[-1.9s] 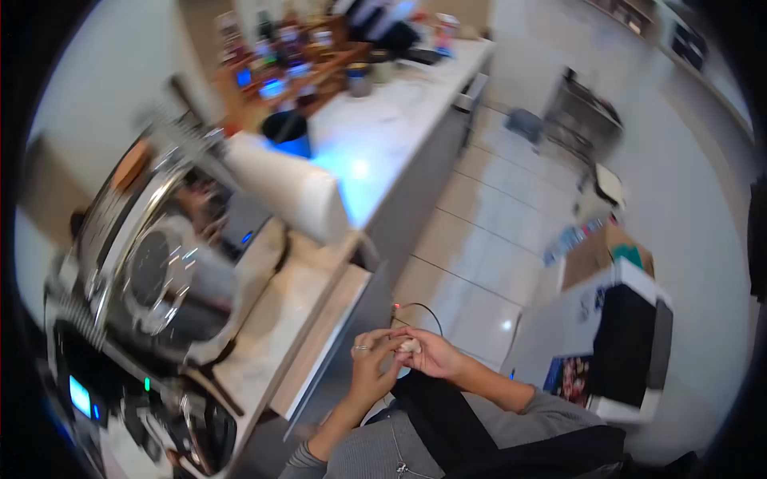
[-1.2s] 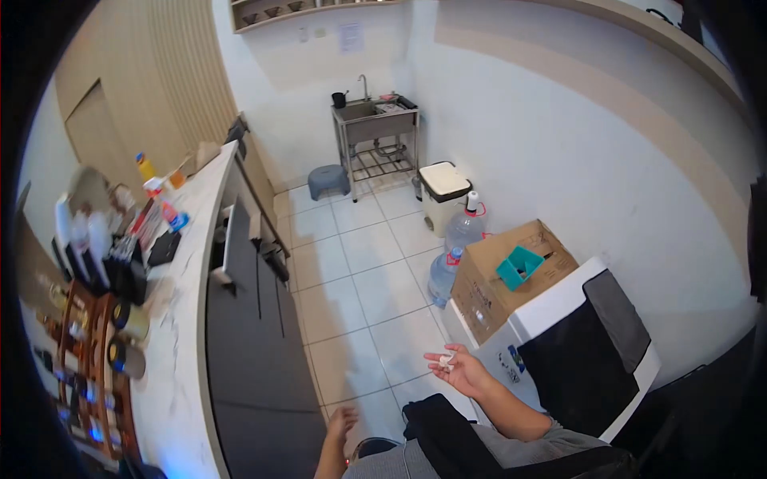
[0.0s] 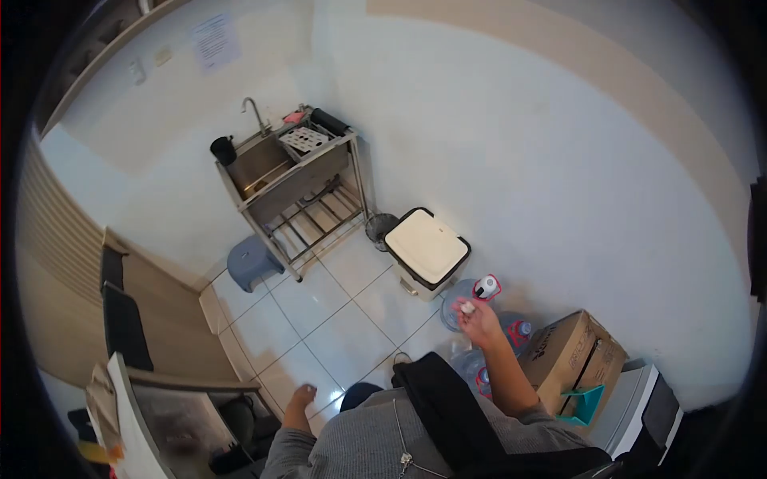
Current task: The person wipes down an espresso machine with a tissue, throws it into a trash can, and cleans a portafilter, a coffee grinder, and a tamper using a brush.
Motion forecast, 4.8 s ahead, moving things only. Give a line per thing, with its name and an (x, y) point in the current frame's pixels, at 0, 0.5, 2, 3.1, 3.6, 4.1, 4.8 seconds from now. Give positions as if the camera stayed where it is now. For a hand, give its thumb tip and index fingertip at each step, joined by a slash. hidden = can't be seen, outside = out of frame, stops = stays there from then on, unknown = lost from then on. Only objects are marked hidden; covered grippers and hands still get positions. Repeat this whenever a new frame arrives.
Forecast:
small crumpled white tissue: (467, 308) (432, 243) (426, 238) hidden hidden hidden hidden
left hand: (316, 388)/(313, 391) (285, 311)/(284, 317) (273, 278)/(273, 282) (327, 276)/(325, 271) (433, 388)/(432, 385) (495, 436)/(490, 429) outside
right hand: (472, 301)/(459, 299) (435, 235)/(430, 233) (430, 256)/(429, 264) (423, 369)/(418, 371) outside outside outside

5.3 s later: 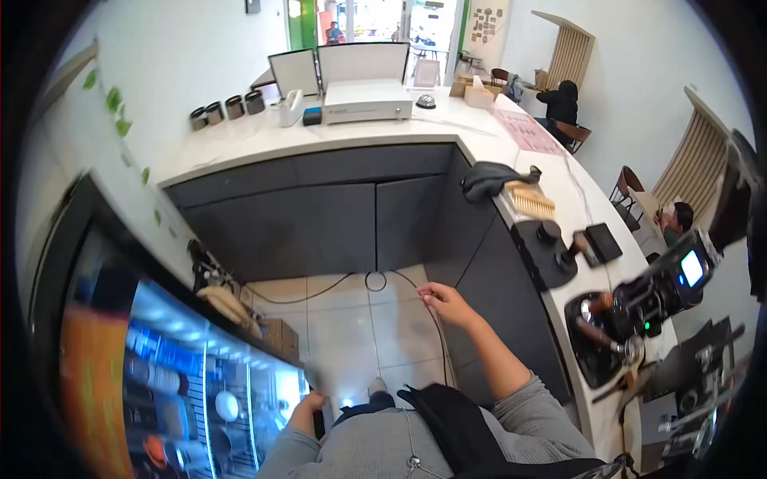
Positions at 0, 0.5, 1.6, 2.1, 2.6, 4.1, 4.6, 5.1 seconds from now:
white tissue sheet: (478, 84) (478, 84) (474, 84) (462, 79) (471, 166) (646, 445) (667, 401) (707, 380)
left hand: (327, 402)/(325, 401) (379, 153)/(377, 151) (379, 131)/(376, 130) (384, 136)/(382, 135) (458, 163)/(486, 146) (576, 402)/(584, 401) (572, 405)/(574, 405) (564, 402)/(568, 402)
right hand: (426, 297)/(419, 291) (449, 116)/(447, 108) (475, 88)/(480, 82) (472, 83)/(472, 84) (477, 188)/(477, 191) (641, 456)/(643, 461) (648, 389)/(667, 396) (688, 365)/(704, 378)

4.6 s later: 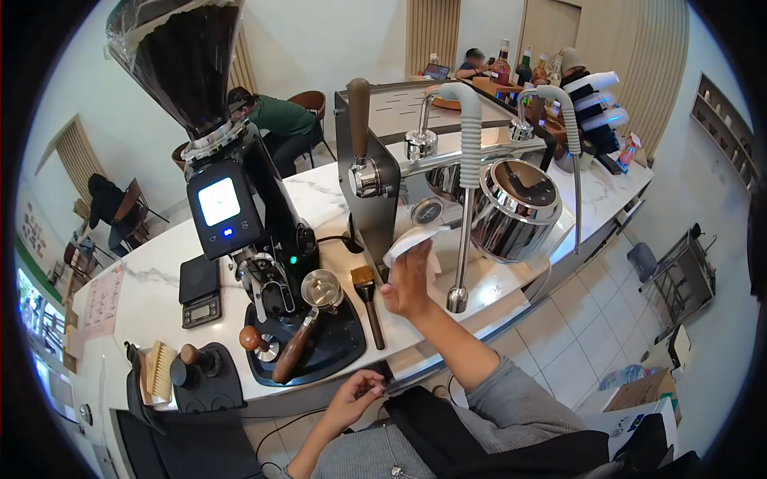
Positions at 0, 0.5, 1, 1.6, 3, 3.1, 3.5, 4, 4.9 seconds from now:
white tissue sheet: (409, 244) (406, 183) (452, 201) (415, 220) (398, 265) (402, 288) (419, 262) (392, 283) (400, 273)
left hand: (380, 389)/(381, 380) (375, 398)/(376, 387) (369, 407)/(372, 397) (386, 403)/(391, 395) (385, 397)/(389, 390) (383, 398)/(388, 390) (385, 400)/(390, 393) (385, 404)/(390, 398) (395, 405)/(398, 399)
right hand: (379, 284)/(401, 238) (361, 234)/(398, 182) (407, 244)/(443, 207) (370, 273)/(399, 225) (405, 279)/(403, 274) (406, 287)/(405, 285) (411, 279)/(419, 274) (403, 284)/(407, 280) (403, 287)/(408, 282)

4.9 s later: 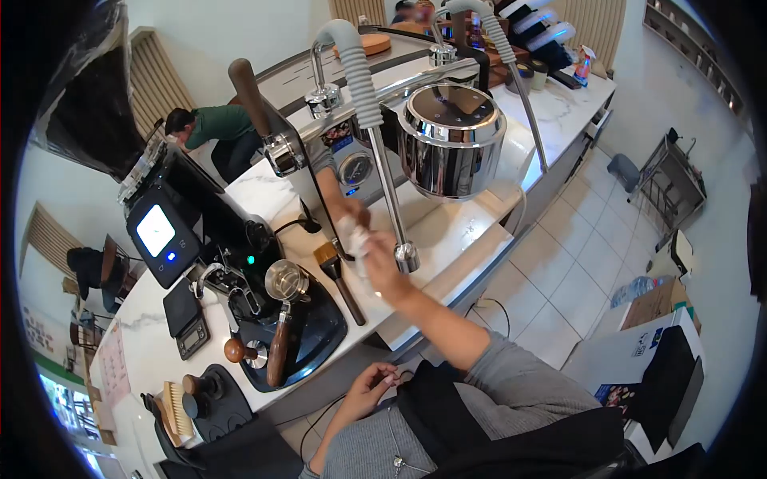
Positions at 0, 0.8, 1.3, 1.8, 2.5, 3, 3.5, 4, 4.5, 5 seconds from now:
white tissue sheet: (357, 241) hidden hidden (467, 89) (467, 108) (451, 80) (475, 143) (450, 172) (426, 200) (427, 200)
left hand: (393, 379)/(396, 372) (397, 369)/(399, 358) (432, 322)/(429, 314) (427, 280)/(425, 284) (431, 275)/(420, 276) (431, 274)/(421, 277) (433, 275)/(422, 277) (432, 324)/(424, 314) (365, 405)/(367, 395) (349, 397)/(350, 391)
right hand: (365, 254)/(368, 248) (437, 184)/(454, 167) (452, 168)/(450, 158) (472, 92)/(474, 82) (452, 119)/(451, 113) (464, 85)/(460, 71) (476, 153)/(477, 144) (454, 191)/(457, 190) (431, 209)/(432, 207) (445, 205)/(445, 198)

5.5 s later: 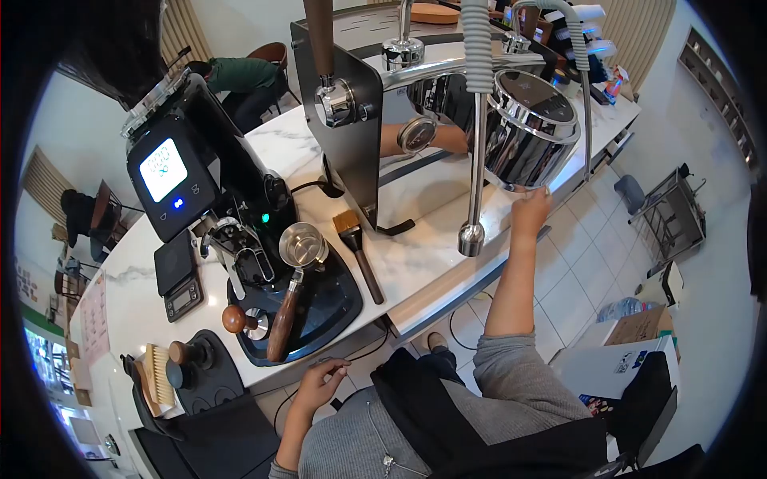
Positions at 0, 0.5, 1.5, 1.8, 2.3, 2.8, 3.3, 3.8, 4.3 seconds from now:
white tissue sheet: (462, 182) (462, 182) (413, 213) (456, 193) (514, 167) (516, 151) (495, 164) (475, 178) (455, 191)
left hand: (345, 372)/(347, 366) (353, 380)/(356, 374) (355, 386)/(357, 380) (365, 383)/(368, 378) (409, 358)/(410, 354) (433, 372)/(431, 369) (440, 370)/(437, 366) (431, 371)/(427, 366) (421, 382)/(416, 375)
right hand: (524, 198)/(529, 189) (461, 185)/(467, 185) (422, 221)/(421, 213) (495, 175)/(499, 176) (513, 161)/(512, 156) (522, 159)/(521, 152) (480, 186)/(484, 186) (491, 180)/(493, 176) (461, 192)/(458, 185)

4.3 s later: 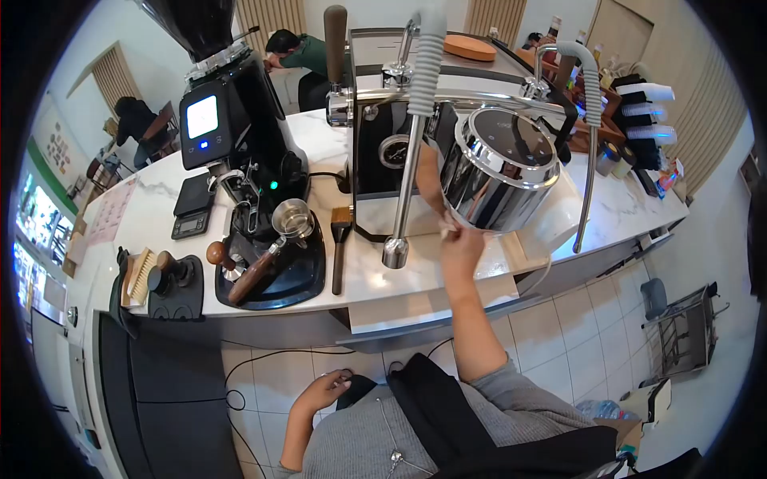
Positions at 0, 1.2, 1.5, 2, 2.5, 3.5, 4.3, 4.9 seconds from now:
white tissue sheet: (449, 224) (371, 237) (462, 217) (361, 218) (419, 216) (503, 214) (512, 209) (483, 240)
left hand: (351, 386)/(351, 378) (285, 375)/(287, 369) (280, 371)/(283, 363) (296, 366)/(298, 358) (329, 363)/(330, 355) unknown
right hand: (455, 227)/(455, 219) (379, 244)/(374, 239) (461, 223)/(466, 219) (376, 227)/(368, 220) (445, 239)/(446, 230) (505, 223)/(508, 219) (508, 210)/(513, 206) (501, 182)/(512, 174)

